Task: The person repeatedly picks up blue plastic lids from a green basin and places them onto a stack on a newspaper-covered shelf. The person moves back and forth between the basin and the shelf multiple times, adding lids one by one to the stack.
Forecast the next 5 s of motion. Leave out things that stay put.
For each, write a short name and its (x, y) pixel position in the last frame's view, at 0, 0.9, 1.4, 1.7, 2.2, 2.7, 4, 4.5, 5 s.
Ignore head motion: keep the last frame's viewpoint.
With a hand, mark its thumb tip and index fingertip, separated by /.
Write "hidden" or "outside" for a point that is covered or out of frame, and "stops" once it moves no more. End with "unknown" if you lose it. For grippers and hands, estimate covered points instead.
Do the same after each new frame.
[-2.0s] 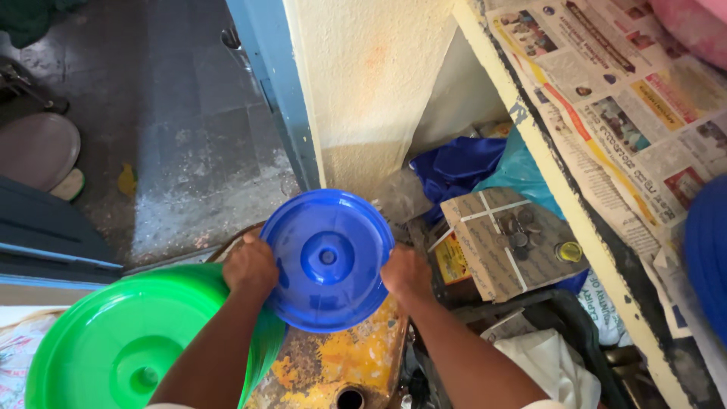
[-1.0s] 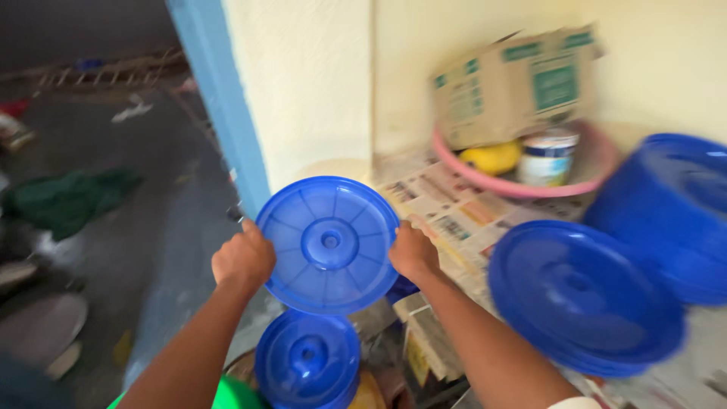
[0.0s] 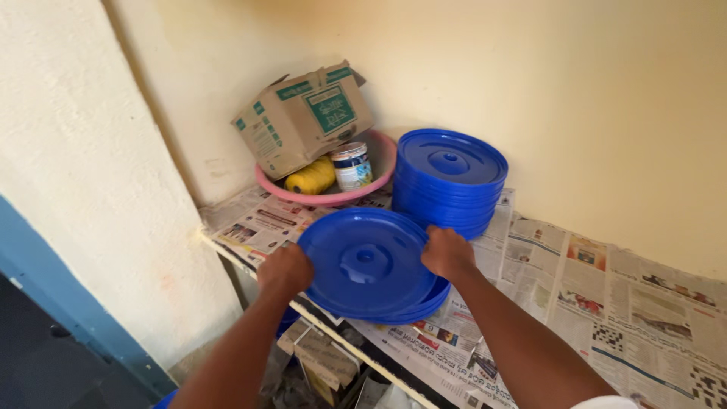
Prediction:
blue plastic lid: (365, 260) (388, 263) (389, 265) (389, 265) (388, 264) (388, 263) (403, 264) stops
left hand: (304, 260)/(296, 260) (332, 261)/(325, 255) (332, 252)/(324, 251) (332, 252)/(325, 252) (333, 253)/(324, 250) (336, 252)/(324, 253) (157, 322)/(138, 337) outside outside
right hand: (431, 246)/(431, 237) (448, 247)/(451, 236) (447, 251)/(447, 233) (445, 252)/(446, 233) (446, 254)/(449, 235) (449, 249)/(448, 239) (278, 260)/(280, 249) (215, 322)/(223, 317) (233, 372)/(242, 365)

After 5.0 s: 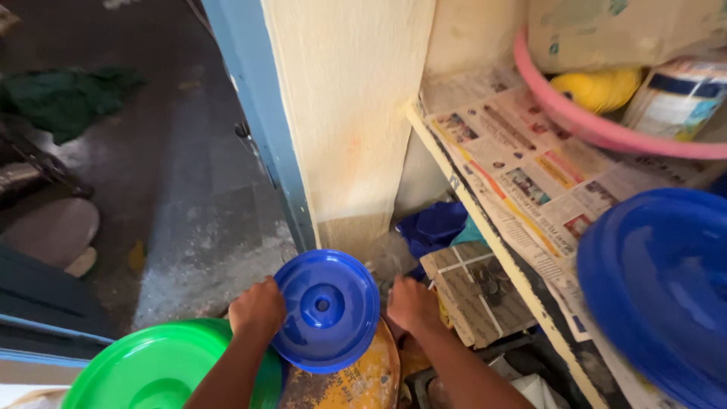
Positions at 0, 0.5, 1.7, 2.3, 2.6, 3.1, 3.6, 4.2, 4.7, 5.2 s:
blue plastic lid: (324, 308) (321, 303) (318, 311) (319, 315) (320, 311) (321, 282) (348, 249) (475, 208) (624, 261) (703, 304)
left hand: (273, 292)/(268, 289) (272, 303)/(261, 289) (264, 303)/(255, 301) (267, 309)/(252, 301) (267, 316)/(247, 297) (250, 285)/(236, 267) (254, 240)/(251, 234) (366, 190)/(360, 174) (536, 217)/(520, 203) (623, 256)/(605, 246)
right hand: (391, 293)/(400, 288) (356, 307)/(375, 278) (368, 303)/(372, 292) (376, 303)/(379, 297) (372, 302)/(381, 292) (384, 270)/(392, 256) (437, 240)/(437, 231) (629, 218)/(622, 198) outside outside

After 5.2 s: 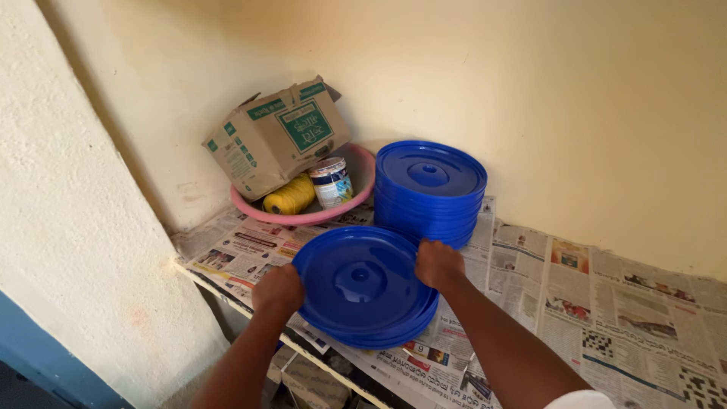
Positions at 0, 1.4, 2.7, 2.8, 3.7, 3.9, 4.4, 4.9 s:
blue plastic lid: (359, 278) (371, 273) (374, 272) (384, 274) stops
left hand: (294, 282)/(290, 281) (310, 270)/(303, 264) (314, 268)/(304, 273) (306, 272)/(295, 277) outside outside outside outside
right hand: (420, 259)/(426, 254) (429, 257)/(435, 242) (430, 256)/(436, 238) (427, 252)/(437, 232) (204, 294)/(211, 291) (191, 336)/(199, 332) (211, 405)/(222, 399) outside

